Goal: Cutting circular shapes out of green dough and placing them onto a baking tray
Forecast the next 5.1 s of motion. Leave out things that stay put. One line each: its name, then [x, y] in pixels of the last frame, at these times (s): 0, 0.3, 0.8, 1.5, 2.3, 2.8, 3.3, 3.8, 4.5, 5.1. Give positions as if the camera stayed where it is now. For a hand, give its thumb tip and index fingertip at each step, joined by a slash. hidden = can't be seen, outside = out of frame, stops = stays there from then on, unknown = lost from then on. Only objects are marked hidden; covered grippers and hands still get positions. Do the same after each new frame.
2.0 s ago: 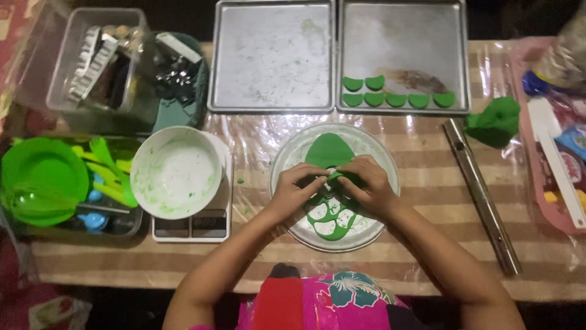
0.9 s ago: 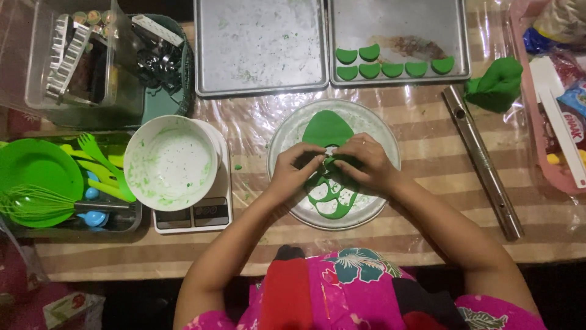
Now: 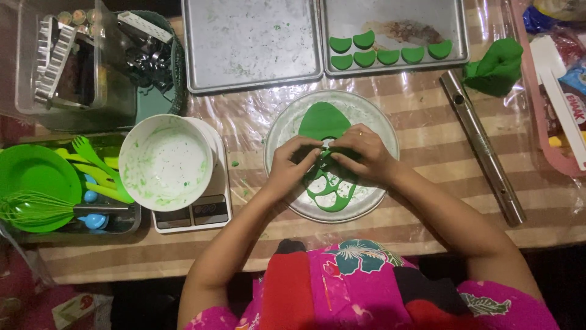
green crescent dough piece: [325, 153] [329, 151] [331, 149] [330, 151] [340, 144] [334, 138] [325, 149] stops
round metal cookie cutter: [321, 158] [325, 156] [325, 155] [324, 157] [331, 152] [330, 148] [323, 154] stops
left hand: [318, 150]/[322, 142] [320, 150]/[324, 144] [322, 151]/[324, 147] [321, 150]/[325, 146] [325, 163]/[331, 142] [328, 161]/[324, 134] [322, 152]/[324, 143] stops
right hand: [332, 155]/[330, 145] [333, 153]/[332, 142] [337, 149]/[337, 139] [337, 152]/[336, 142] [346, 136]/[346, 126] [339, 144]/[342, 127] [329, 154]/[326, 143] [330, 152]/[326, 144] [332, 153]/[329, 148] [331, 151]/[329, 143]

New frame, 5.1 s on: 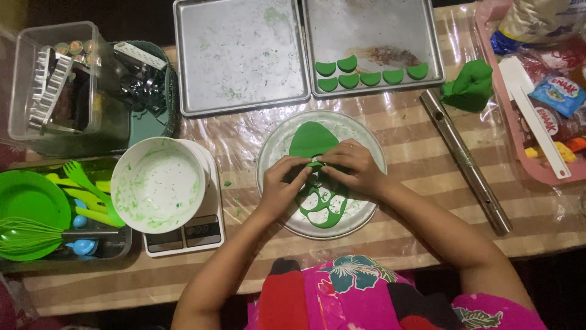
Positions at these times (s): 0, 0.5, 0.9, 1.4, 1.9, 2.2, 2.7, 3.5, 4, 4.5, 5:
left hand: [310, 168]/[310, 160] [307, 168]/[299, 150] [306, 168]/[297, 149] [308, 170]/[299, 149] [308, 169]/[299, 150] [308, 169]/[299, 149] [307, 170]/[298, 150] [314, 175]/[310, 163] [310, 172]/[306, 158] stops

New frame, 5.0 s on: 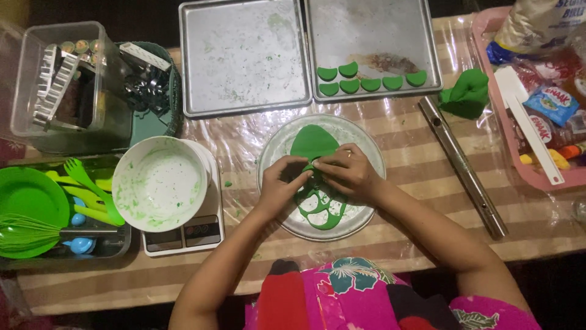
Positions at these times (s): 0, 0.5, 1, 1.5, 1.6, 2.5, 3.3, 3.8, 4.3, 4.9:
green crescent dough piece: [309, 168] [315, 168] [322, 171] [324, 172] [324, 171] [324, 173] [325, 170] [324, 170] [323, 171] [326, 165]
left hand: [310, 173]/[305, 158] [311, 173]/[306, 159] [314, 174]/[314, 164] [315, 176]/[316, 168] [314, 174]/[316, 168] [314, 174]/[315, 170] [308, 169]/[309, 170] [314, 173]/[315, 167] [309, 169]/[311, 169] [312, 174]/[317, 163]
right hand: [320, 175]/[314, 169] [317, 179]/[319, 165] [316, 178]/[321, 170] [319, 176]/[321, 170] [320, 176]/[321, 170] [322, 177]/[321, 169] [324, 175]/[323, 164] [324, 174]/[323, 162] [322, 176]/[322, 164] [325, 169]/[326, 157]

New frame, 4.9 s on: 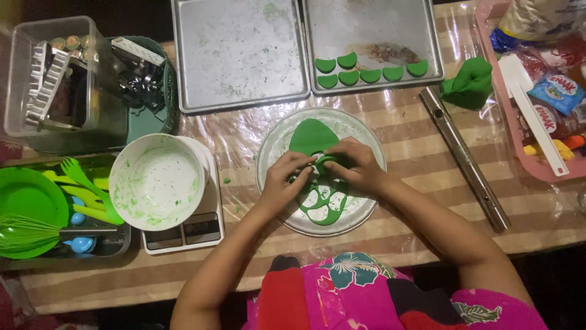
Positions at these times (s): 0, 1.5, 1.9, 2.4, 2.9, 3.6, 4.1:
right hand: [325, 164]/[326, 152] [323, 166]/[322, 154] [322, 170]/[320, 161] stops

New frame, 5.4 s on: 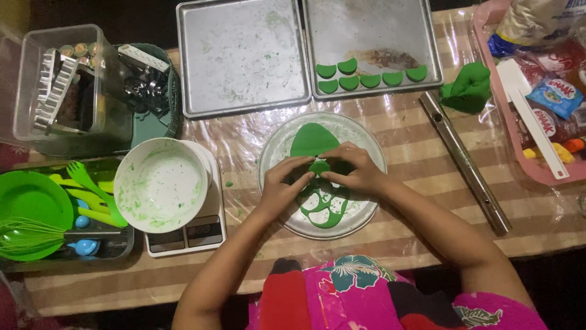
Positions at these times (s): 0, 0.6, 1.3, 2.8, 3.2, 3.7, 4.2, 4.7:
green crescent dough piece: [320, 168] [323, 170] [320, 168] [311, 167] [313, 165] [367, 98] [377, 55] [366, 63]
left hand: [314, 173]/[312, 157] [324, 187]/[317, 159] [317, 175]/[315, 166] [309, 171]/[301, 150] [307, 169]/[299, 151] [301, 164]/[302, 155] stops
right hand: [321, 174]/[320, 156] [321, 176]/[321, 161] [322, 171]/[322, 161] [319, 170]/[318, 162] [321, 171]/[321, 158] [373, 88]/[381, 76] [386, 51]/[390, 36] [373, 59]/[372, 51]

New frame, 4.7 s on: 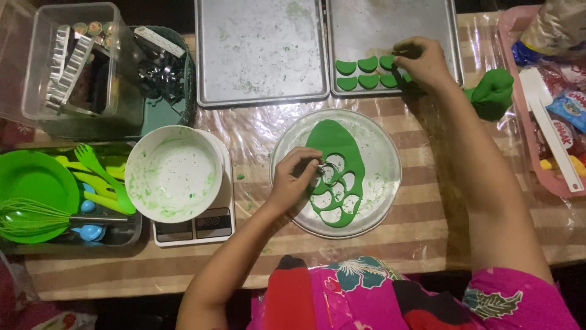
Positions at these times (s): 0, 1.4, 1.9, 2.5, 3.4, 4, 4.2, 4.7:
round metal cookie cutter: [326, 173] [336, 166] [341, 164] [356, 162] [366, 154] [372, 147] [371, 147] [367, 146]
left hand: [315, 161]/[321, 156] [305, 158]/[313, 154] [305, 156]/[313, 152] [309, 158]/[316, 155] [328, 167]/[330, 157] [351, 185]/[350, 164] stops
right hand: [394, 58]/[394, 50] [330, 186]/[324, 149] [337, 175]/[337, 166] [360, 166]/[353, 149] [357, 163]/[360, 149] [365, 153]/[368, 139] [366, 152]/[368, 139] [361, 154]/[363, 139]

